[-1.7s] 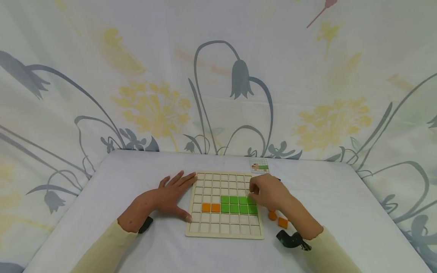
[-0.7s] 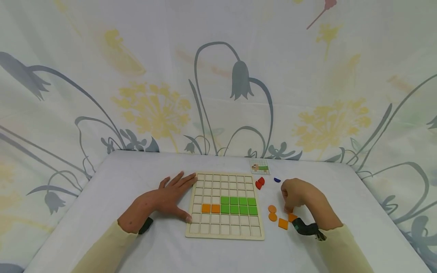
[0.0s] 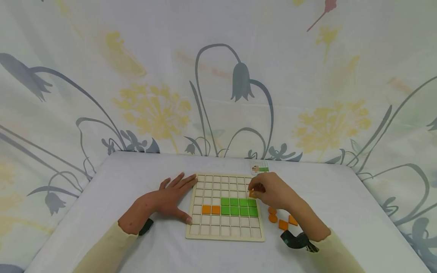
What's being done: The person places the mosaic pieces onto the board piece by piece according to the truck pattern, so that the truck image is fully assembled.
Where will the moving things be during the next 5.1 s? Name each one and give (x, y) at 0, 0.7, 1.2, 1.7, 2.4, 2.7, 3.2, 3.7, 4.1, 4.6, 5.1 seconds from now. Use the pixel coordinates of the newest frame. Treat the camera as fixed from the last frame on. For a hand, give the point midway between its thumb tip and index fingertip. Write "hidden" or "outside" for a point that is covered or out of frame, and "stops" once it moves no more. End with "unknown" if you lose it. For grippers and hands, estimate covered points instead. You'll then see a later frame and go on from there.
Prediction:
orange square tile: (252, 193) (205, 201) (197, 204) (197, 209) stops
orange square tile: (293, 221) (293, 221) (293, 221) (293, 221) (293, 221) (293, 220) (293, 220) (293, 220) (287, 211) (251, 198) (220, 193)
right hand: (252, 193) (208, 199) (199, 201) (197, 207) (234, 202) (270, 202) (290, 218) (290, 220) (285, 212) (251, 197) (222, 191)

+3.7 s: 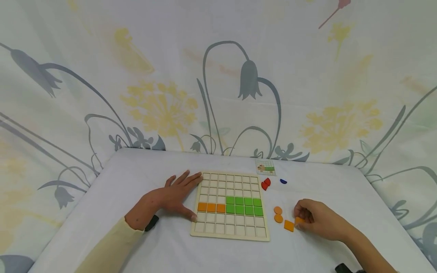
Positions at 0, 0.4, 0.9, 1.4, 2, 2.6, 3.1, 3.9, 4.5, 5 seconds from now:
orange square tile: (299, 221) (293, 212) (256, 198) (225, 192) (221, 195) (221, 199) stops
orange square tile: (289, 225) (289, 225) (289, 225) (289, 225) (289, 225) (289, 225) (289, 225) (277, 214) (230, 186) (222, 191)
right hand: (296, 221) (290, 212) (257, 197) (227, 190) (222, 194) (235, 193) (276, 211) (275, 213) (231, 186) (223, 188)

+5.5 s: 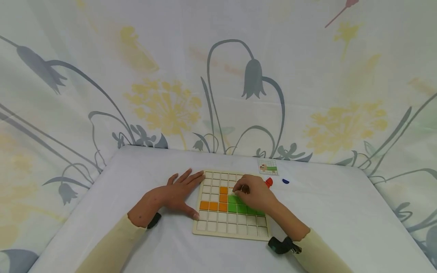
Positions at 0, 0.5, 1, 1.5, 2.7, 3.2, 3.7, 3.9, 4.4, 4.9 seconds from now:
red quarter-circle tile: (270, 181) (270, 181) (270, 181) (270, 181) (271, 184) (268, 183) (225, 183) (217, 186) (215, 190) (216, 190)
right hand: (236, 192) (271, 200) (280, 211) (279, 205) (273, 187) (267, 186) (228, 182) (219, 183) (217, 188) (240, 183)

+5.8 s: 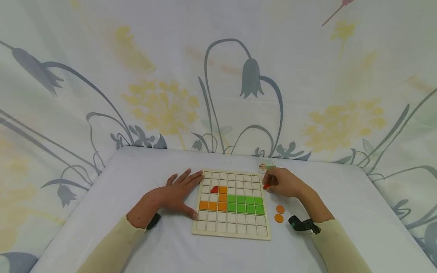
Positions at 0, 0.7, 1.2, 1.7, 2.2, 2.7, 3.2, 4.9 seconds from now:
red quarter-circle tile: (266, 186) (267, 185) (267, 185) (268, 185) (242, 182) (209, 190) (204, 198) (205, 197)
right hand: (266, 186) (268, 186) (268, 186) (267, 186) (244, 181) (213, 188) (207, 193) (285, 179)

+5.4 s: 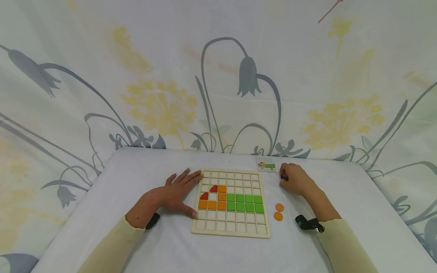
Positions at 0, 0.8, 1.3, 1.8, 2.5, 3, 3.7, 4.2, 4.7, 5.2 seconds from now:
blue semicircle tile: (283, 177) (256, 178) (225, 188) (213, 196) stops
orange round tile: (279, 207) (279, 207) (279, 207) (279, 207) (279, 207) (279, 207) (279, 207) (280, 208) (282, 209) (254, 200)
right hand: (283, 178) (256, 178) (227, 186) (215, 194) (214, 195) (218, 195) (272, 196) (280, 207) (281, 208) (253, 201)

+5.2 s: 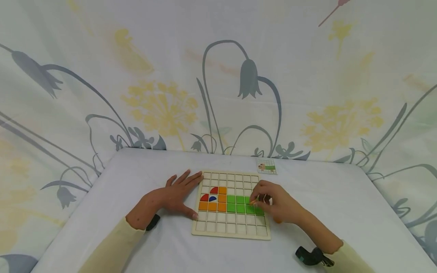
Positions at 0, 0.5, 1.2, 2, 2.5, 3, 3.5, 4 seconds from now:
orange round tile: (254, 202) (223, 208) (212, 216) stops
orange round tile: (278, 220) (278, 220) (278, 220) (278, 219) (277, 219) (271, 215) (245, 215) hidden
right hand: (253, 203) (224, 208) (212, 214) (266, 214) (275, 219) (271, 214) (247, 213) unknown

